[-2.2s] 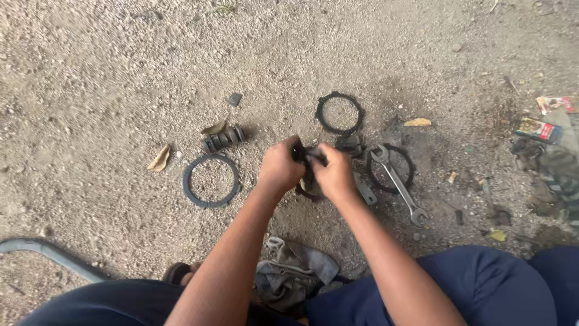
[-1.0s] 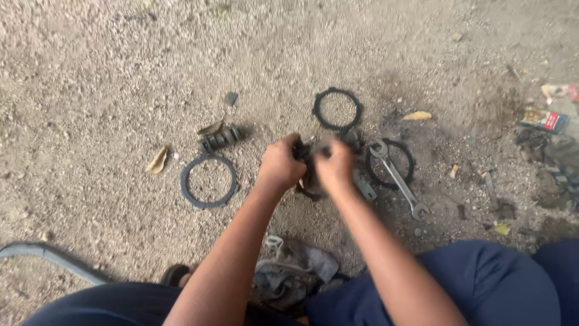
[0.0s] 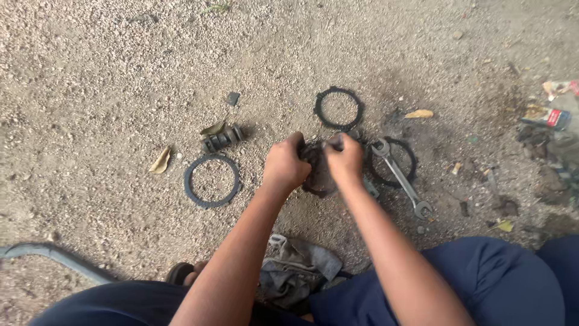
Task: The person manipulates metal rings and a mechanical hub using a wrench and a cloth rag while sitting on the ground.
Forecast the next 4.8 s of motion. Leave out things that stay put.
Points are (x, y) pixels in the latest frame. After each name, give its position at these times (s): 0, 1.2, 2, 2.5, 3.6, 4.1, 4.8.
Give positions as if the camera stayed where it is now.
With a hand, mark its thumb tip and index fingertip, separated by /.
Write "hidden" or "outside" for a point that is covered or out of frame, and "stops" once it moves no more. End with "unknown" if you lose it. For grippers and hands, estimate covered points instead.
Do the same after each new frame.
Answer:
left hand: (301, 162)/(300, 152) (308, 157)/(304, 144) (303, 159)/(303, 145) (298, 157)/(289, 143) (294, 160)/(281, 152) (297, 155)/(276, 140) (299, 156)/(304, 139)
right hand: (320, 148)/(323, 148) (317, 152)/(324, 143) (310, 155)/(313, 148) (318, 148)/(327, 140) (321, 145)/(327, 144) (318, 146)/(328, 137) (318, 146)/(321, 145)

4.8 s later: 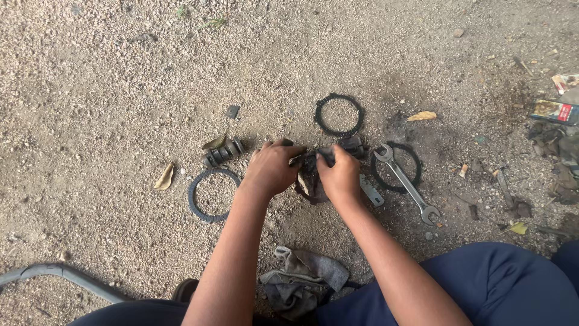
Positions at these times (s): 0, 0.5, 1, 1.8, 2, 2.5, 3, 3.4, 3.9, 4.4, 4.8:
left hand: (300, 167)/(304, 149) (292, 169)/(309, 150) (295, 165)/(291, 158) (295, 160)/(293, 153) stops
right hand: (319, 155)/(323, 153) (322, 158)/(328, 156) (318, 163)/(324, 163) (311, 165)/(314, 158) (312, 159)/(314, 154) (314, 156)/(316, 151) (316, 158)/(314, 151) (319, 145)/(317, 140) (313, 155)/(311, 145) (311, 154)/(314, 140) (308, 154)/(310, 145)

